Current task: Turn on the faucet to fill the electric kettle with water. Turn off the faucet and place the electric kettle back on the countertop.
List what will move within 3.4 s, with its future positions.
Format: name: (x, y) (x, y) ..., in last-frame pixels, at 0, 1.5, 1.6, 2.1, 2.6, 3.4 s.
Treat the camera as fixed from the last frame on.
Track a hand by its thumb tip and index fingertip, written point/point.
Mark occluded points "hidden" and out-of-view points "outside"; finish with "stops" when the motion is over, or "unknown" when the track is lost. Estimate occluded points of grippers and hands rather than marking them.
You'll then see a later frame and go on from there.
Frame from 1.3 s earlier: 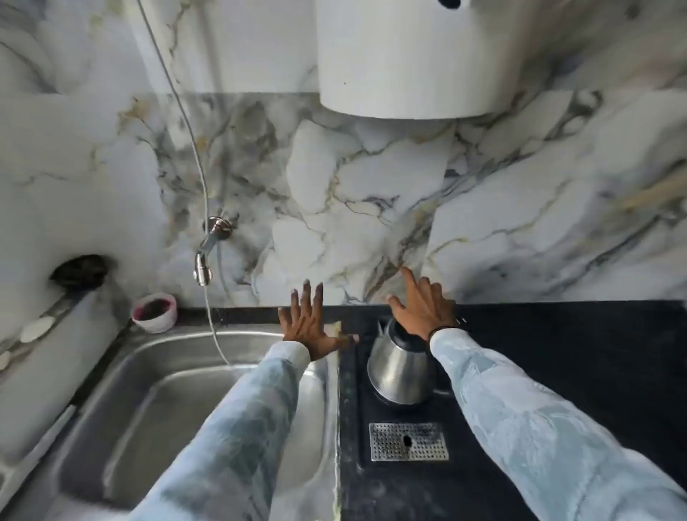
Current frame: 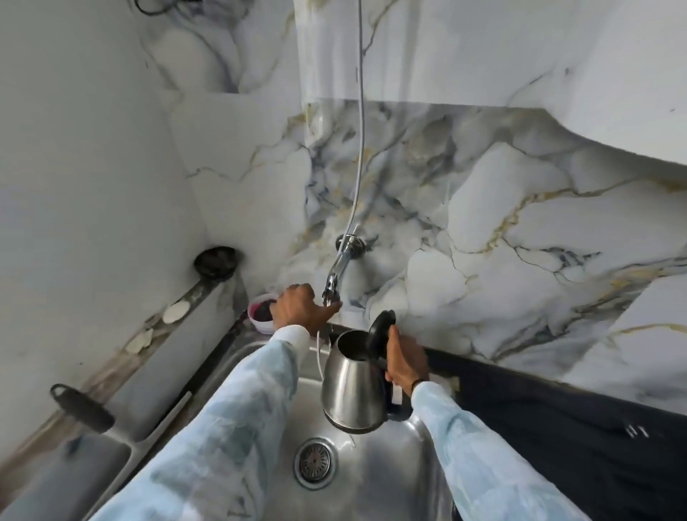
stainless steel electric kettle: (356, 384) (328, 364) (328, 365) (332, 369) (389, 398) (600, 513)
left hand: (341, 302)/(314, 305) (328, 310)/(325, 302) (329, 308)/(325, 303) (338, 298)/(322, 300) (377, 346)/(371, 349) (577, 460)/(553, 456)
right hand: (393, 323)/(381, 363) (364, 303)/(350, 342) (364, 304)/(350, 344) (356, 305)/(352, 347) (415, 328)/(418, 383) (654, 449)/(644, 494)

